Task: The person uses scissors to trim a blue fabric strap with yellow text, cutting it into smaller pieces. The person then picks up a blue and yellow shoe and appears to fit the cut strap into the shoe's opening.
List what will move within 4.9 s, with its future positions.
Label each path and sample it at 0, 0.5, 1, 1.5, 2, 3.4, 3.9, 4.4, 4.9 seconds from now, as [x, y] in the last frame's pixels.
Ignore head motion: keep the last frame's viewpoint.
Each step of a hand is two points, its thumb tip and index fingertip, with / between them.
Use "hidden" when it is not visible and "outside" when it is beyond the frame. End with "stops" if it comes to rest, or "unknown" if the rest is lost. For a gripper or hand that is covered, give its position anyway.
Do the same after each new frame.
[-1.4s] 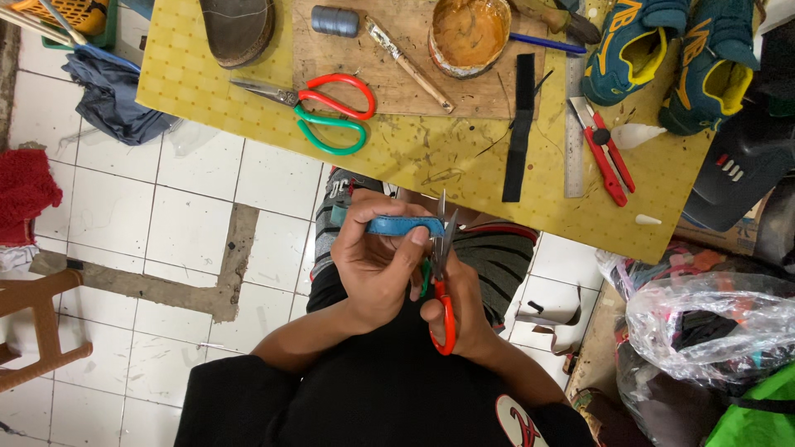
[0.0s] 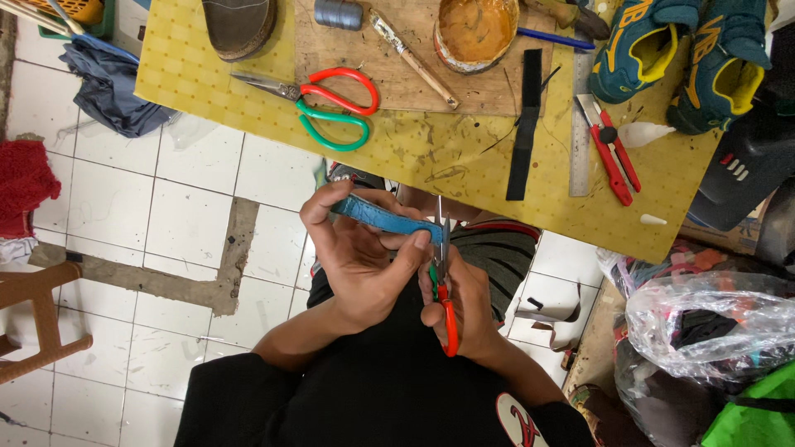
blue strap with yellow text and black backing: [380, 217] [371, 198] [376, 204] [369, 194] [366, 183] [379, 161] [380, 160] [383, 158] [396, 161]
left hand: [421, 237]/[343, 183] [418, 237]/[339, 188] [428, 241]/[360, 199] [422, 235]/[353, 189] [419, 230]/[356, 179] [414, 222]/[397, 173] [414, 223]/[400, 170] [411, 225]/[400, 170] [415, 230]/[413, 170]

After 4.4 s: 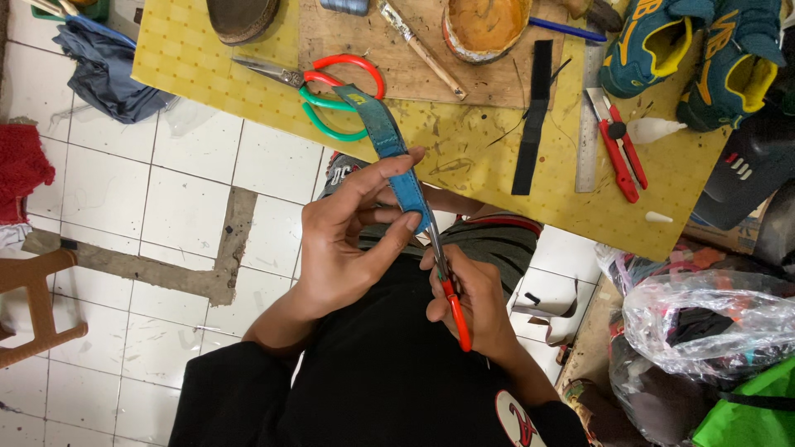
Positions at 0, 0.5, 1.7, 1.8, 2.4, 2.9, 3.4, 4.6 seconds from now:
scissors with red and green handles: [445, 274] [448, 277] [457, 282] [458, 283] [452, 286] [461, 289] [460, 288] [471, 319]
blue strap with yellow text and black backing: [391, 149] [404, 152] [422, 143] [424, 148] [425, 149] [439, 162] [436, 187] [440, 196]
left hand: [418, 219]/[408, 162] [422, 224]/[422, 162] [432, 223]/[427, 162] [434, 225]/[426, 163] [435, 223]/[426, 170] [449, 237]/[442, 182] [442, 216]/[456, 172] [448, 229]/[456, 176]
right hand: [422, 314]/[423, 266] [424, 317]/[427, 265] [435, 315]/[433, 265] [434, 316]/[434, 266] [430, 326]/[431, 275] [439, 319]/[443, 279] [439, 320]/[439, 275] [447, 330]/[436, 269]

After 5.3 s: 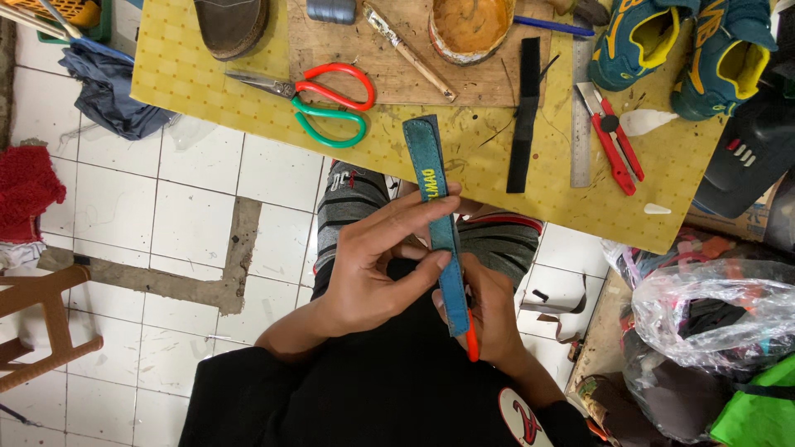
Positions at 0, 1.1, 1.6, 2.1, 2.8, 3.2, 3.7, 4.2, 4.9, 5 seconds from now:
scissors with red and green handles: [472, 333] [473, 334] [473, 330] [477, 336] [468, 324] [472, 326] [474, 324] [479, 317] [468, 303] [469, 303]
blue strap with yellow text and black backing: [441, 226] [445, 241] [444, 241] [452, 248] [447, 255] [458, 274] [457, 274] [464, 294] [454, 283] [455, 289]
left hand: [449, 255]/[455, 200] [445, 251]/[445, 194] [446, 252]/[444, 194] [454, 260]/[454, 195] [442, 250]/[438, 192] [452, 262]/[453, 207] [452, 263]/[449, 205] [465, 273]/[462, 212] [445, 246]/[441, 215] [450, 251]/[447, 219]
right hand: [436, 286]/[441, 288] [439, 282]/[437, 277] [438, 283]/[439, 283] [441, 281]/[444, 283] [437, 286]/[438, 279] [440, 288]/[445, 279] [443, 283]/[446, 280] [449, 283]/[458, 287] [439, 287]/[443, 275] [438, 285]/[443, 268]

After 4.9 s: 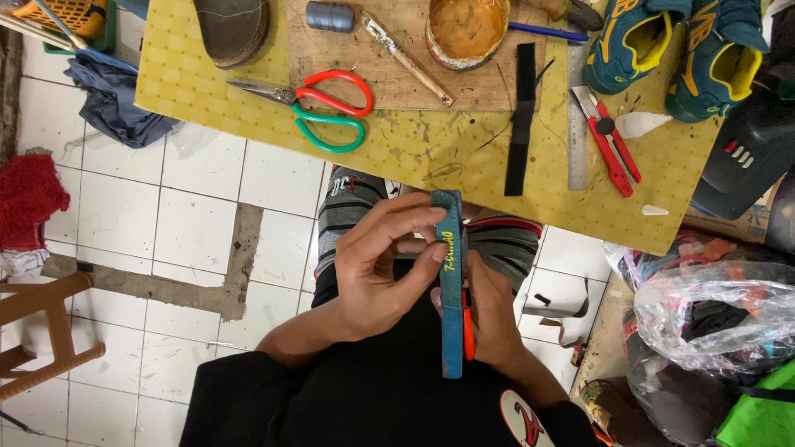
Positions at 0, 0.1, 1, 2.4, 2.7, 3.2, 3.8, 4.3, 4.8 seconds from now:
scissors with red and green handles: [467, 304] [468, 304] [475, 286] [474, 294] [472, 294] [471, 295] [470, 296] [470, 292] [497, 262]
blue strap with yellow text and black backing: [451, 283] [453, 288] [454, 289] [449, 260] [444, 260] [443, 261] [434, 258] [419, 256] [398, 245]
left hand: [443, 246]/[438, 215] [447, 251]/[444, 219] [452, 271]/[461, 244] [423, 268]/[456, 251] [418, 267]/[453, 246] [415, 268]/[450, 254] [402, 266]/[445, 249] [394, 261]/[437, 245] [410, 219]/[427, 172]
right hand: [438, 289]/[441, 276] [437, 286]/[441, 270] [459, 278]/[453, 259] [445, 291]/[445, 274] [444, 292]/[445, 281] [443, 296]/[443, 278] [445, 295]/[446, 284] [449, 295]/[450, 291] [458, 270]/[461, 251]

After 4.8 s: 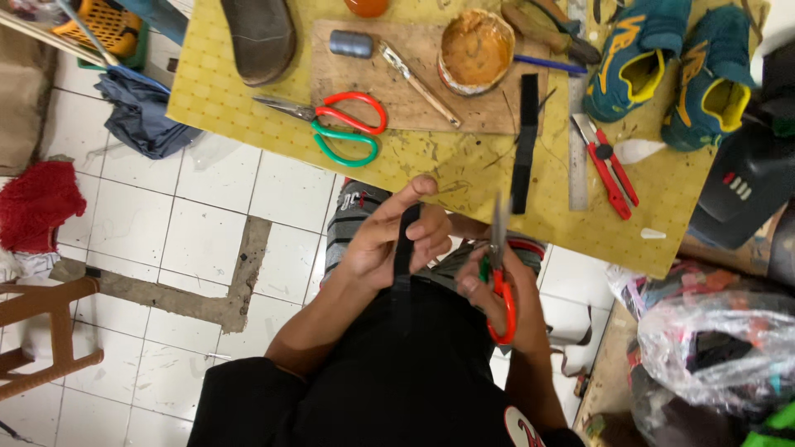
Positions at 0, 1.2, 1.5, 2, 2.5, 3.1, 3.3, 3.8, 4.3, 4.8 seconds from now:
scissors with red and green handles: [498, 273] [493, 312] [509, 318] [519, 328] [448, 297] [472, 292] [474, 294] [467, 291] [555, 274] [443, 305]
blue strap with yellow text and black backing: [404, 255] [383, 129] [378, 98] stops
blue strap with yellow text and black backing: [525, 144] [525, 144] [525, 144] [437, 277] [379, 263] [403, 218] [419, 224] [405, 214] [404, 228] [392, 219]
right hand: [461, 279]/[464, 262] [477, 311]/[473, 301] [483, 314]/[487, 304] [492, 311]/[521, 307] [411, 299]/[429, 280] [432, 282]/[457, 266] [444, 299]/[471, 264] [416, 299]/[461, 262] [512, 262]/[561, 245] [410, 314]/[440, 272]

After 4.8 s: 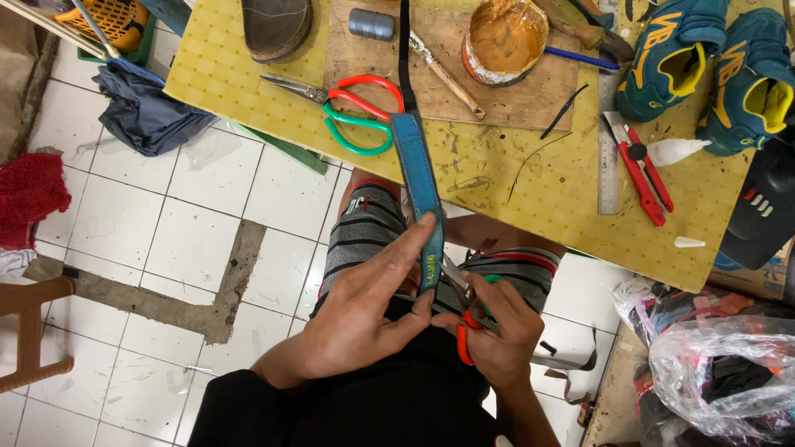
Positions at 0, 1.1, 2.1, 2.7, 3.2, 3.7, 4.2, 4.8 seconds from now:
scissors with red and green handles: [470, 310] [482, 290] [459, 332] stops
blue strap with yellow text and black backing: [426, 202] [433, 219] [415, 208] [418, 205] [424, 207] [424, 207] [428, 207] [432, 208]
left hand: [434, 296]/[426, 224] [435, 302]/[437, 243] [445, 279]/[418, 215] [441, 281]/[421, 213] [447, 286]/[428, 217] [447, 286]/[429, 219] [446, 286]/[432, 222] [445, 289]/[439, 224]
right hand: [431, 320]/[467, 274] [454, 287]/[483, 286] [453, 364]/[422, 309] [452, 371]/[430, 321] [453, 372]/[436, 342] [452, 372]/[437, 346] [447, 375]/[431, 321] [439, 367]/[444, 337]

